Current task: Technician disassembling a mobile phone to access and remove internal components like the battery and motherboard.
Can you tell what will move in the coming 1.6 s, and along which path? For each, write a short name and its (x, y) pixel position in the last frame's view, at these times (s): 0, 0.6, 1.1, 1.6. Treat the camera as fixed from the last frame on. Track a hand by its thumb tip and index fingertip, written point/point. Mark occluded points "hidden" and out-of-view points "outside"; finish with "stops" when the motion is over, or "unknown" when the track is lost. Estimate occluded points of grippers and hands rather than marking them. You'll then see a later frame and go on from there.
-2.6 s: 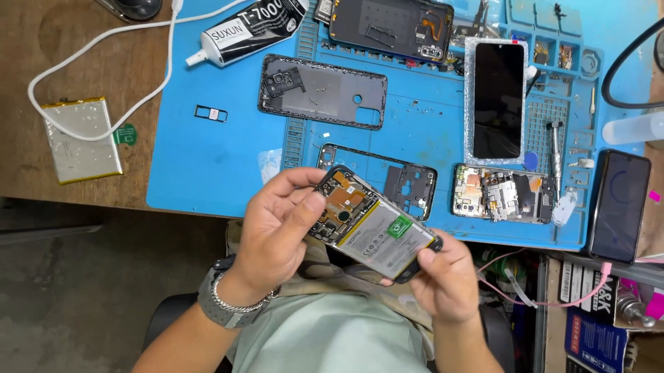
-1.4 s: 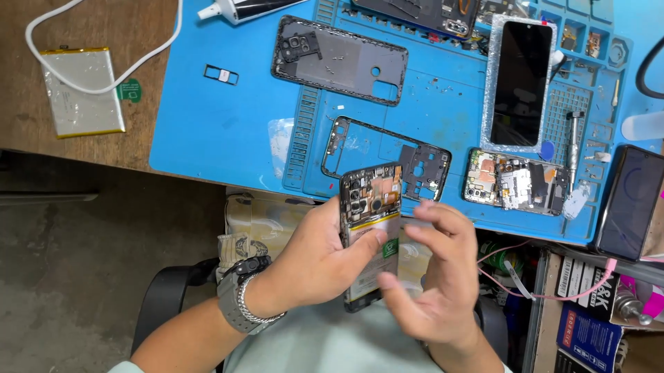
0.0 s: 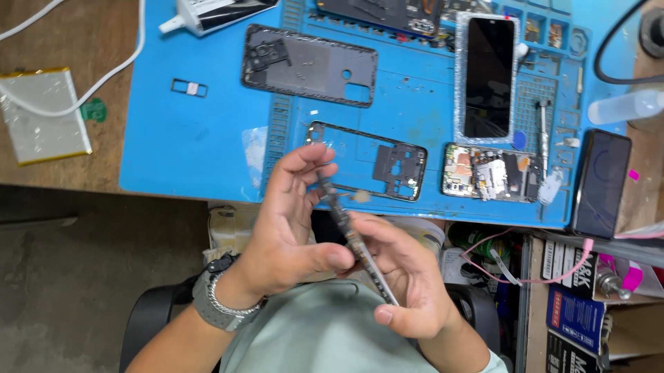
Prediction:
opened phone with exposed battery: (355, 242) (307, 180) (315, 176) (316, 176)
left hand: (342, 256)/(319, 153) (283, 178)/(261, 148) (296, 177)/(266, 137) (296, 175)/(266, 137)
right hand: (380, 310)/(357, 224) (411, 226)/(392, 188) (381, 197)/(376, 188) (388, 206)/(376, 192)

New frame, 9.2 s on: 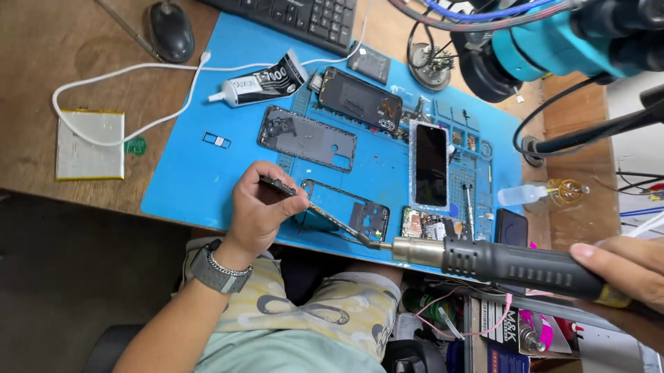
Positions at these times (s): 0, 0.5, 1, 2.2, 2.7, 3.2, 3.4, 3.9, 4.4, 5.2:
opened phone with exposed battery: (319, 211) (304, 208) (304, 210) (303, 212) (303, 211) (304, 211) (302, 211) (303, 211) (303, 210) (300, 221)
black hot air gun with metal nozzle: (508, 265) (453, 248) (455, 245) (450, 245) (454, 246) (451, 245) (450, 245) (447, 245) (448, 245) outside
left hand: (306, 199)/(282, 184) (305, 205)/(280, 187) (304, 206)/(279, 188) (305, 207)/(279, 188) (304, 207)/(279, 188) (304, 207)/(279, 188) (305, 207)/(279, 189) (305, 207)/(279, 189) (305, 207)/(280, 188) (286, 216)/(276, 197)
right hand: (587, 305)/(583, 246) (519, 278)/(502, 227) (524, 274)/(509, 223) (522, 273)/(507, 223) (529, 276)/(512, 227) (526, 275)/(509, 226) (526, 277)/(509, 227) (527, 280)/(510, 226) (531, 281)/(511, 225) outside

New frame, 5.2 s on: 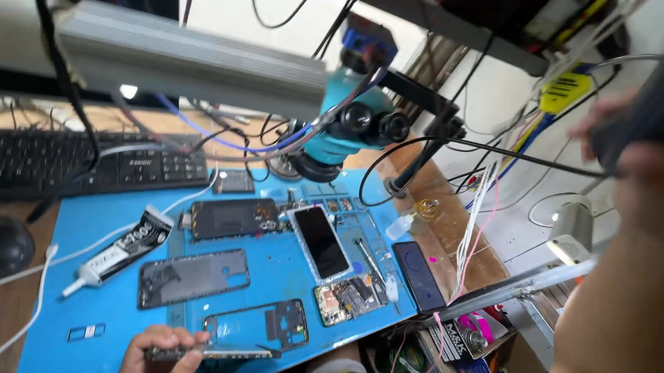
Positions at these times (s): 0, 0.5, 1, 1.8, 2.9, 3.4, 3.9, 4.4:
opened phone with exposed battery: (213, 353) (212, 347) (210, 340) (202, 358) (185, 353) stops
right hand: (619, 158)/(605, 105) outside outside (433, 242)/(437, 230) (207, 349)/(221, 355) stops

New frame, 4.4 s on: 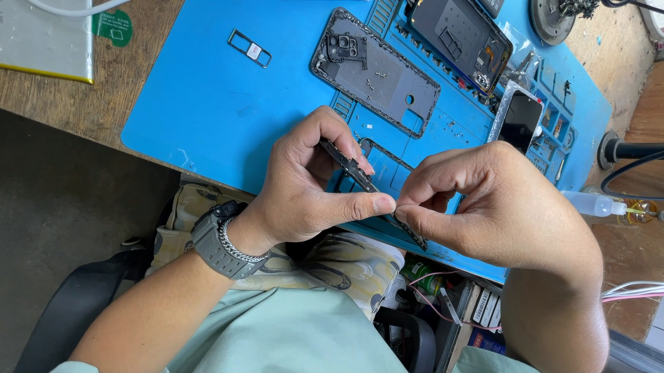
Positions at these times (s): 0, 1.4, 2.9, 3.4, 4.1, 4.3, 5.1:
opened phone with exposed battery: (373, 193) (371, 191) (372, 192) (382, 216) (370, 222) (370, 220) (376, 209)
left hand: (389, 206)/(349, 158) (389, 202)/(349, 156) (387, 203)/(349, 155) (374, 263)/(362, 198) (359, 272)/(366, 248) (358, 272)/(361, 244) (366, 217)/(360, 193)
right hand: (396, 212)/(406, 229) (397, 207)/(410, 227) (399, 211)/(405, 225) (401, 253)/(399, 247) (373, 273)/(379, 255) (372, 269)/(380, 253) (396, 227)/(397, 218)

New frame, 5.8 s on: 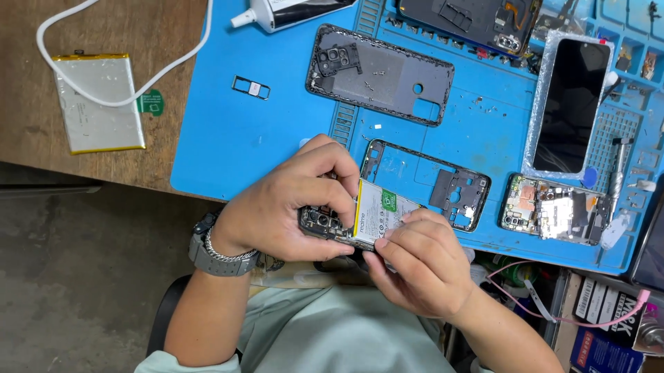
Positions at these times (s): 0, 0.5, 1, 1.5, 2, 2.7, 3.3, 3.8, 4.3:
opened phone with exposed battery: (367, 219) (365, 208) (364, 205) (391, 211) (391, 221) (382, 215) (389, 216) (383, 229) (452, 230)
left hand: (358, 250)/(345, 227) (359, 244)/(342, 227) (348, 224)/(334, 200) (365, 224)/(353, 207) (370, 224)/(356, 211) (364, 227)/(354, 211) (367, 227)/(355, 213) (370, 223)/(356, 213) (430, 224)/(411, 215)
right hand: (367, 257)/(383, 245) (372, 250)/(384, 238) (450, 292)/(457, 272) (407, 303)/(406, 290) (381, 260)/(377, 253) (371, 267)/(363, 257) (373, 267)/(363, 256) unknown

